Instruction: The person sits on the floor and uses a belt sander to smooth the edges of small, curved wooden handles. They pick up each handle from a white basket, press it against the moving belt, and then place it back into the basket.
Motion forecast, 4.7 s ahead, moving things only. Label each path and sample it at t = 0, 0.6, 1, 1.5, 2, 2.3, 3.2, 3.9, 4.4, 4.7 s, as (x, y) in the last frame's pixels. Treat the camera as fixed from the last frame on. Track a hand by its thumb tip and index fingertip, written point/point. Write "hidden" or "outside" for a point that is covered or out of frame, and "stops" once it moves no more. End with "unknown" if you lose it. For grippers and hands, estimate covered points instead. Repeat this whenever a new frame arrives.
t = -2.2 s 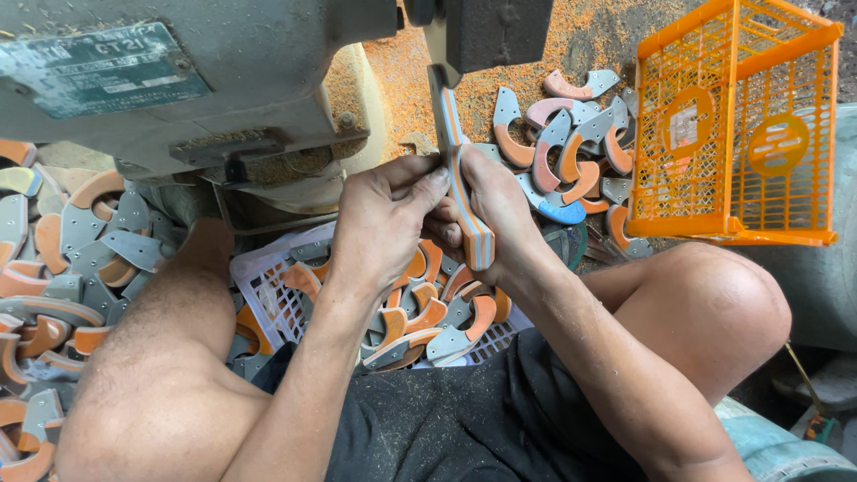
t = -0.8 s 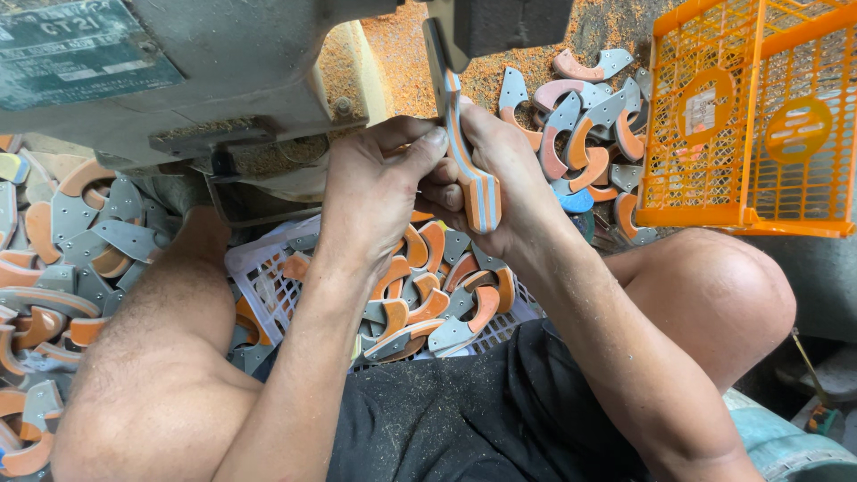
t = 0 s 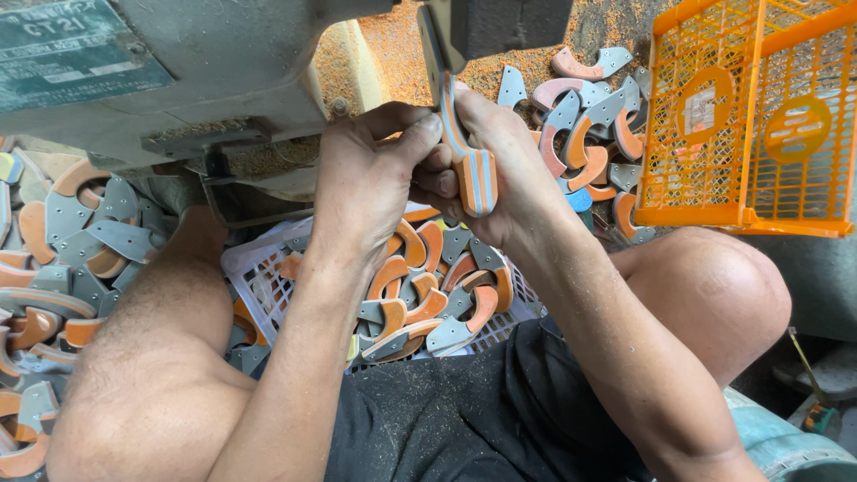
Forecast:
curved orange handle with grey metal plate: (450, 118) (453, 113) (464, 181) (464, 178) (461, 170) (458, 158) (455, 131) (452, 116) stops
left hand: (432, 122)/(446, 127) (433, 124)/(443, 129) (450, 195)/(463, 175) (452, 189)/(467, 176) (451, 182)/(463, 167) (448, 169)/(459, 154) (445, 141)/(457, 132) (440, 123)/(455, 119) (439, 117)/(455, 118) (436, 113)/(452, 114)
right hand: (457, 81)/(432, 126) (461, 74)/(438, 124) (473, 152)/(446, 194) (474, 151)/(448, 194) (475, 140)/(444, 184) (472, 128)/(441, 170) (468, 103)/(444, 159) (459, 95)/(446, 149) (460, 84)/(443, 137) (459, 77)/(439, 128)

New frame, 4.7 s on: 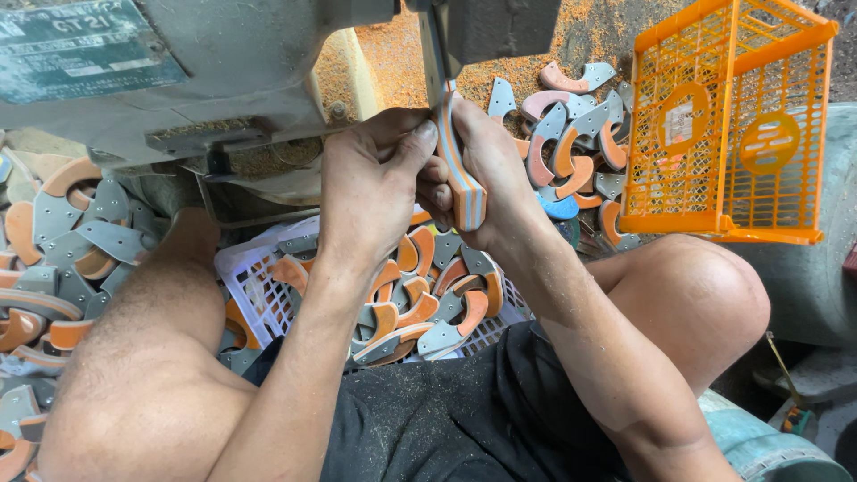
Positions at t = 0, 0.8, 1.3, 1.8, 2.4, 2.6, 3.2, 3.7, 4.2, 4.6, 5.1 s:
curved orange handle with grey metal plate: (445, 120) (445, 112) (444, 108) (443, 106) (438, 126) (451, 143) (457, 169) (452, 131) (449, 88) (450, 90) (434, 123)
left hand: (430, 124)/(445, 125) (425, 113)/(438, 113) (425, 108)/(438, 108) (425, 105)/(439, 104) (428, 121)/(430, 116) (455, 167)/(419, 122) (468, 204)/(461, 203) (461, 167)/(446, 181) (446, 119)/(436, 158) (446, 114)/(433, 157) (445, 118)/(415, 128)
right hand: (451, 89)/(432, 138) (454, 79)/(428, 123) (445, 81)/(429, 123) (446, 67)/(425, 121) (450, 84)/(421, 111) (427, 181)/(431, 151) (435, 203)/(434, 228) (431, 174)/(433, 203) (424, 124)/(430, 163) (423, 118)/(424, 156) (402, 161)/(408, 189)

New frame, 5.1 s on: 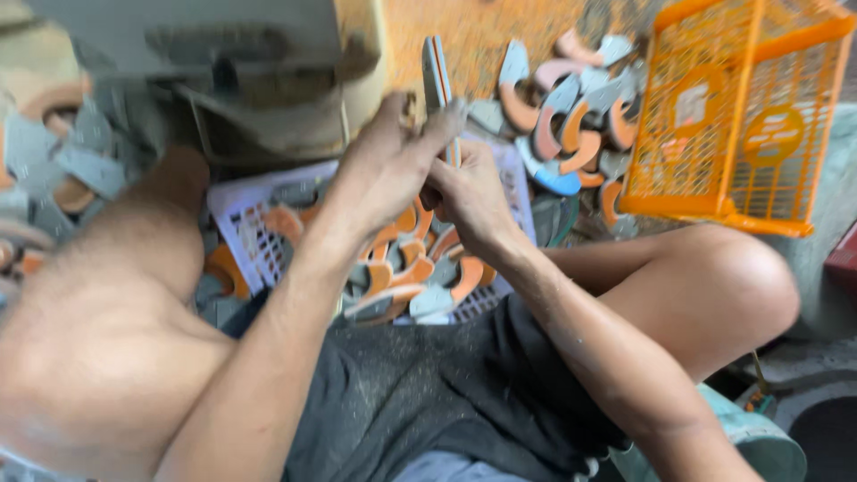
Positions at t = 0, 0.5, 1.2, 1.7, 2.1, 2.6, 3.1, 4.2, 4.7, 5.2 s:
curved orange handle with grey metal plate: hidden (398, 292) (444, 242) (453, 199) (481, 162) (474, 158) (475, 154) (476, 144) (478, 133) (477, 126)
left hand: (458, 108)/(426, 118) (147, 322)/(117, 287) (372, 271)/(354, 265) (447, 175)/(436, 153) (467, 195)/(484, 201) (463, 190)/(483, 204) (461, 188)/(484, 198) (464, 174)/(480, 201) (463, 165)/(484, 184) (461, 156)/(481, 175)
right hand: (411, 149)/(415, 177) (401, 323)/(378, 299) (436, 254)/(443, 228) (429, 242)/(437, 223) (452, 197)/(452, 228) (446, 201)/(446, 228) (446, 199)/(449, 228) (448, 187)/(444, 209) (451, 175)/(438, 191) (451, 168)/(437, 186)

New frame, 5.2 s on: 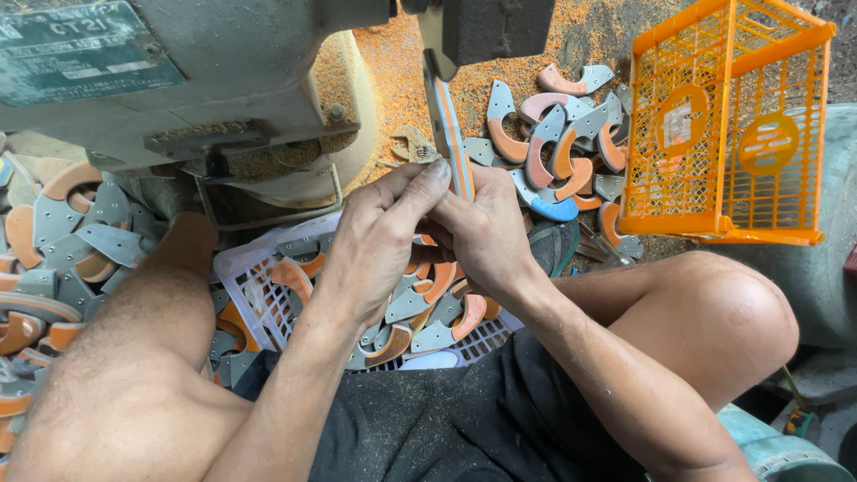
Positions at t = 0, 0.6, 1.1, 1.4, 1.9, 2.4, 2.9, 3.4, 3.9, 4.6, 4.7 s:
curved orange handle with grey metal plate: (451, 134) (452, 118) (451, 106) (452, 104) (452, 100) (448, 162) (464, 210) (458, 200) (456, 188) (455, 182) (454, 180)
left hand: (432, 170)/(460, 185) (435, 154)/(460, 171) (435, 137)/(456, 171) (432, 139)/(454, 169) (433, 130)/(454, 162) (414, 156)/(413, 146) (451, 212)/(458, 196) (449, 208)/(461, 199) (445, 198)/(458, 180) (446, 188)/(455, 171) (444, 189)/(456, 172)
right hand: (425, 180)/(414, 200) (426, 163)/(421, 192) (422, 151)/(421, 179) (422, 148)/(418, 176) (422, 142)/(413, 167) (416, 205)/(417, 213) (477, 175)/(436, 207) (470, 162)/(440, 219) (473, 153)/(445, 219) (463, 149)/(445, 214) (463, 148)/(443, 211)

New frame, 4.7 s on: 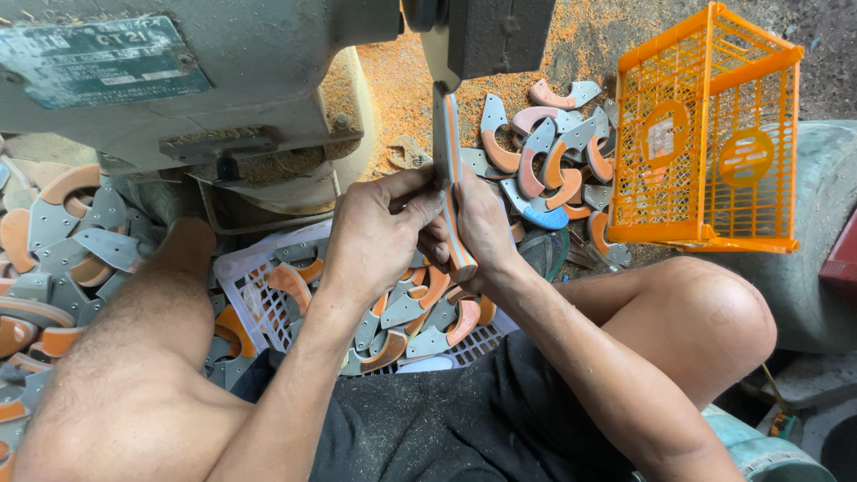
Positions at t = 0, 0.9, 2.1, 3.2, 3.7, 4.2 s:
curved orange handle with grey metal plate: (450, 185) (448, 172) (451, 158) (450, 141) (450, 135) (447, 129)
left hand: (440, 192)/(451, 177) (440, 183)/(451, 181) (439, 167)/(446, 182) (440, 148)/(449, 156) (434, 145)/(446, 151) (431, 140)/(442, 148)
right hand: (458, 155)/(440, 213) (451, 151)/(434, 187) (452, 132)/(435, 175) (451, 112)/(431, 153) (450, 103)/(429, 146) (443, 100)/(424, 141)

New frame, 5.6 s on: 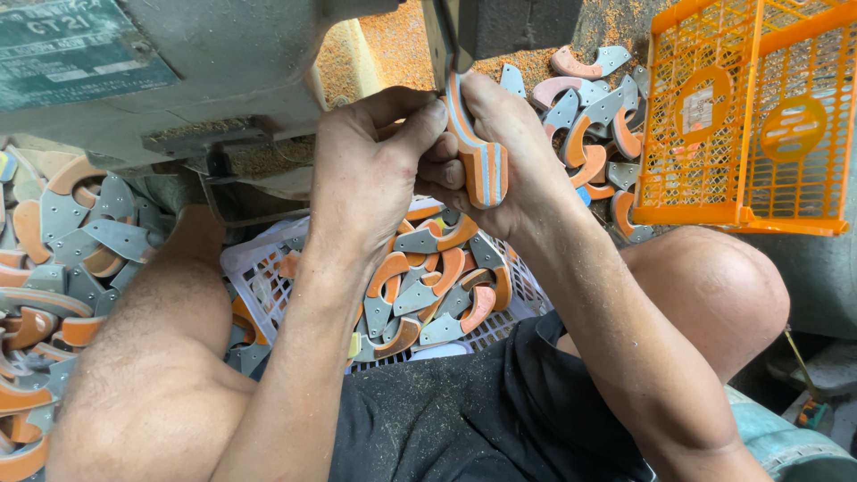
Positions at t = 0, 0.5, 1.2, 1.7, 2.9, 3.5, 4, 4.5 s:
curved orange handle with grey metal plate: (455, 100) (456, 97) (459, 93) (454, 167) (454, 98) (448, 88) (428, 152) hidden
left hand: (438, 105)/(455, 116) (440, 102)/(454, 110) (434, 109)/(447, 114) (470, 200)/(429, 132) (457, 144)/(447, 170) (451, 115)/(453, 148) (436, 143)/(412, 124) unknown
right hand: (458, 74)/(445, 119) (456, 68)/(444, 116) (467, 71)/(451, 118) (432, 222)/(434, 229) (432, 144)/(434, 181) (428, 129)/(427, 166) (404, 219)/(407, 217) (455, 271)/(440, 241)

